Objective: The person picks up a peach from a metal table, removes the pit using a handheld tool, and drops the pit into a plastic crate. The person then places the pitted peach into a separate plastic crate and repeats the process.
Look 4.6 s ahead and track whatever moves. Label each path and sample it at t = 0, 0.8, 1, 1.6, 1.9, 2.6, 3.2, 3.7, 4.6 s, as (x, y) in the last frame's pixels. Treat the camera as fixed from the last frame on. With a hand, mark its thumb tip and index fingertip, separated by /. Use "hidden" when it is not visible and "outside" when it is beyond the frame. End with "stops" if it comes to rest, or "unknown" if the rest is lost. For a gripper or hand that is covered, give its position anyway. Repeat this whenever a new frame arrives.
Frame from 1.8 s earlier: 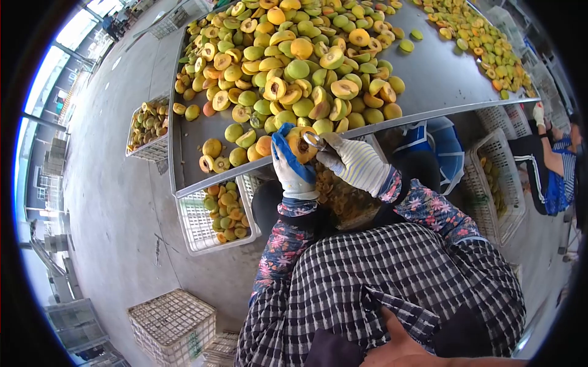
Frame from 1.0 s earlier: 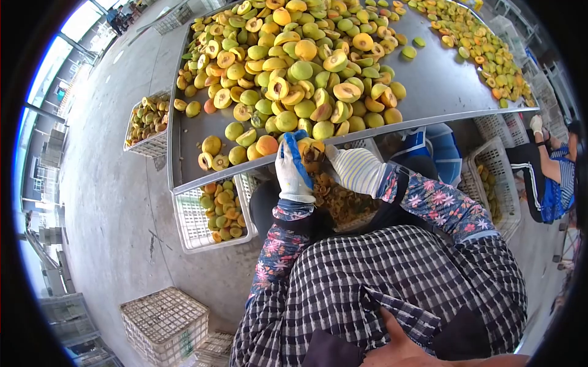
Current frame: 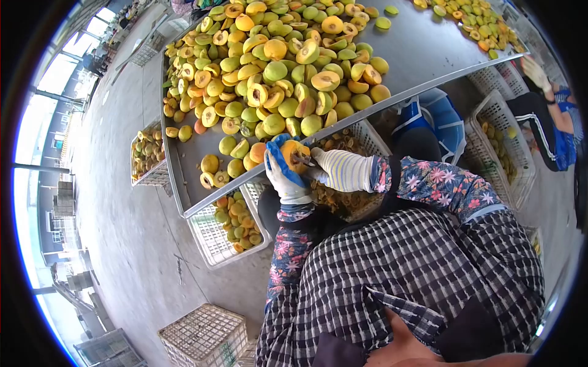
metal pitting tool: (306, 161) (306, 163) (306, 165) (306, 164) (303, 163) (303, 165) (310, 165) (313, 163) (319, 158)
yellow peach half: (295, 155) (296, 155) (298, 159) (295, 155) (295, 156) (294, 155) (303, 157) (307, 157) (311, 151)
left hand: (297, 152)/(278, 137) (275, 148)/(284, 139) (289, 148)/(292, 142) (278, 148)/(282, 139) (295, 150)/(286, 139) (273, 150)/(281, 140) (301, 149)/(298, 140) (295, 145)/(301, 139) (298, 141)/(304, 134)
right hand: (311, 173)/(311, 161) (311, 178)/(311, 166) (308, 181)/(306, 171) (306, 180)/(301, 170) (306, 182)/(305, 180) (302, 181)/(303, 176) (316, 178)/(313, 165) (314, 179)/(319, 187) (323, 170)/(323, 161)

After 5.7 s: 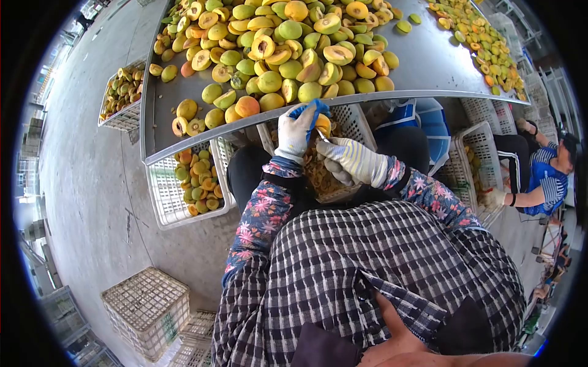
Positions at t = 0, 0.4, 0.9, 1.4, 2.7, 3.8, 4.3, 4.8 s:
metal pitting tool: (322, 137) (325, 141) (342, 125) (350, 120) (298, 116) (299, 124) (294, 136) (311, 140)
orange-red peach half: (247, 106) (247, 106) (247, 106) (247, 106) (287, 114) (286, 115) (293, 125) (314, 129)
left hand: (314, 103)/(323, 108) (309, 97)/(320, 102) (282, 98)/(308, 101) (187, 150)/(183, 143) (255, 99)/(288, 93) (254, 102)/(279, 93) (262, 101)/(292, 105) (309, 102)/(319, 111)
right hand: (318, 146)/(321, 156) (322, 152)/(322, 138) (340, 138)/(336, 139) (349, 134)/(349, 137) (310, 134)/(311, 114) (306, 142)/(302, 127) (301, 142)/(303, 160) (318, 145)/(318, 164)

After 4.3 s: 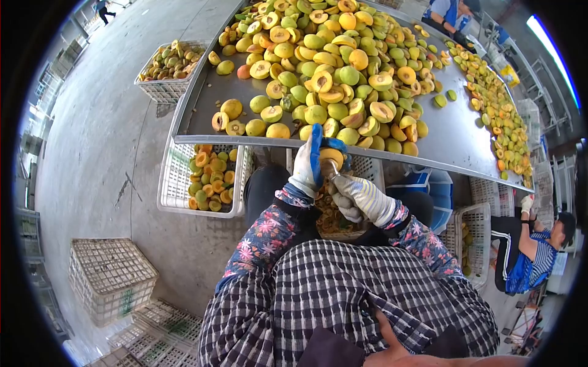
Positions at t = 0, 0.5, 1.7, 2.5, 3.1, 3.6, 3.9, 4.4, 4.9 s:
metal pitting tool: (334, 169) (344, 177) (358, 197) (373, 165) (363, 158) (352, 172) (350, 171) (348, 175) (355, 177)
orange-red peach half: (331, 160) (345, 169) hidden hidden hidden hidden hidden hidden hidden
orange peach half: hidden hidden hidden (343, 120) (350, 151) (350, 156) (349, 155) (351, 164) (350, 168)
left hand: (314, 130)/(336, 142) (351, 145)/(354, 155) (294, 93)/(277, 88) (340, 113)/(341, 108) (338, 132)/(354, 129) (332, 138)/(347, 140) (338, 142)/(347, 140) (353, 157)/(357, 154) (353, 145)/(356, 158)
right hand: (339, 176)/(333, 192) (349, 183)/(344, 199) (362, 210)/(362, 185) (370, 185)/(370, 168) (365, 177)/(373, 156) (352, 185)/(357, 172) (346, 188)/(347, 174) (349, 188)/(347, 178) (357, 181)/(357, 199)

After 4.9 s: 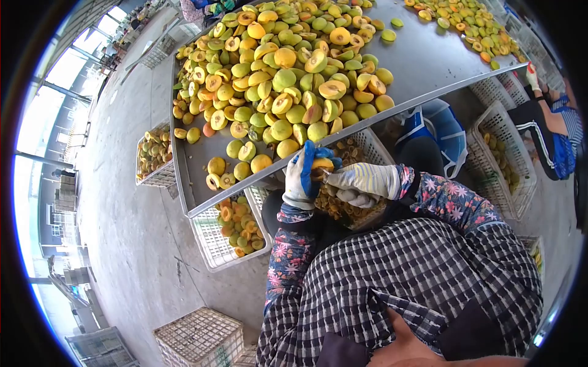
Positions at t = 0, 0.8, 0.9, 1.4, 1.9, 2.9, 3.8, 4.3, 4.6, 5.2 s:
metal pitting tool: (325, 175) (357, 175) (358, 179) (344, 185) (329, 156) (321, 172) stops
orange peach half: (322, 167) (254, 194) hidden hidden hidden hidden hidden hidden hidden hidden
green-yellow peach half: (247, 151) (247, 151) (247, 151) (246, 151) (275, 147) (308, 163) (308, 162) (312, 157) stops
left hand: (309, 147)/(323, 154) (239, 184)/(241, 178) (217, 198)/(213, 196) (246, 146)/(236, 157) (250, 140)/(267, 131) (282, 149)/(306, 147) (301, 155)/(289, 141) (286, 144)/(305, 146) (296, 138)/(317, 145) (289, 142)/(313, 146)
right hand: (328, 178)/(339, 193) (364, 183)/(363, 172) (367, 187)/(366, 174) (355, 194)/(356, 182) (339, 172)/(336, 157) (326, 185)/(327, 168) (319, 186)/(316, 179) (324, 179)/(318, 171) (323, 184)/(321, 176) (321, 183)/(323, 190)

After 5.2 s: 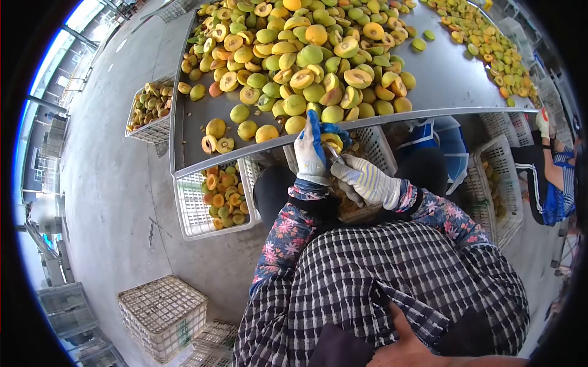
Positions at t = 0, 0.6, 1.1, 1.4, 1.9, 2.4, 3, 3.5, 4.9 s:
metal pitting tool: (334, 154) (365, 172) (359, 175) (359, 174) (332, 134) (329, 141) (334, 156) (336, 149) (353, 168)
green-yellow peach half: (331, 142) (205, 183) hidden hidden hidden hidden hidden hidden hidden
golden peach half: (216, 128) (216, 128) (220, 125) (225, 109) (303, 125) (324, 133) (328, 145) (327, 140) hidden
small yellow peach half: (209, 144) (209, 144) (209, 144) (209, 144) (209, 144) (209, 144) (209, 144) (209, 144) (222, 131)
left hand: (311, 116)/(332, 127) (205, 170)/(203, 168) (232, 129)/(213, 117) (235, 112)/(224, 102) (274, 111)/(300, 101) (305, 117)/(323, 111) (331, 130)/(324, 121) (305, 115)/(329, 119) (230, 131)/(215, 129)
right hand: (335, 167)/(334, 175) (371, 181)/(369, 166) (368, 186)/(360, 166) (363, 186)/(355, 167) (341, 152)/(344, 134) (337, 158)/(344, 144) (339, 169)/(337, 153) (343, 151)/(340, 175) (362, 179)/(353, 160)

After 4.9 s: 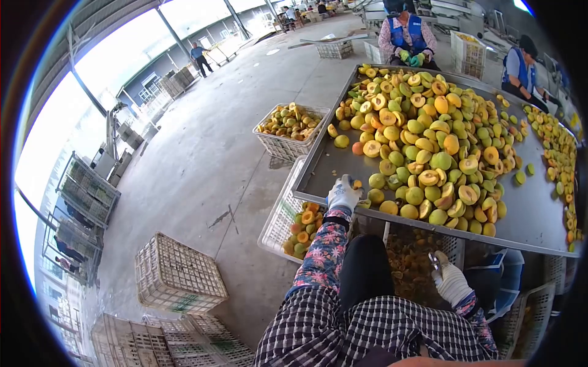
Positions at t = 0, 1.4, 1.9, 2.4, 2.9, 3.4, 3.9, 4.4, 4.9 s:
metal pitting tool: (435, 262) (424, 237) (424, 240) (422, 243) (425, 240) (436, 250) (443, 262) (448, 260) (452, 253)
small yellow peach half: (356, 184) (421, 228) (423, 227) (418, 233) (421, 233) (403, 225) hidden hidden hidden
small green peach half: (364, 203) (364, 203) (364, 203) (364, 203) (364, 203) (364, 203) (364, 203) (366, 186) (415, 214)
left hand: (360, 188)/(349, 179) (416, 200)/(430, 222) (412, 197)/(430, 217) (421, 231)/(423, 227) (419, 204)/(433, 225) (403, 201)/(409, 211) (356, 197)/(344, 194) (373, 185)/(366, 180) (400, 190)/(417, 199)
right hand: (437, 273)/(438, 256) (426, 250)/(431, 237) (424, 249)/(428, 233) (422, 252)/(424, 240) (424, 245)/(418, 257) (436, 259)/(432, 265) (443, 272)/(448, 261) (449, 272)/(452, 249) (453, 266)/(455, 247)

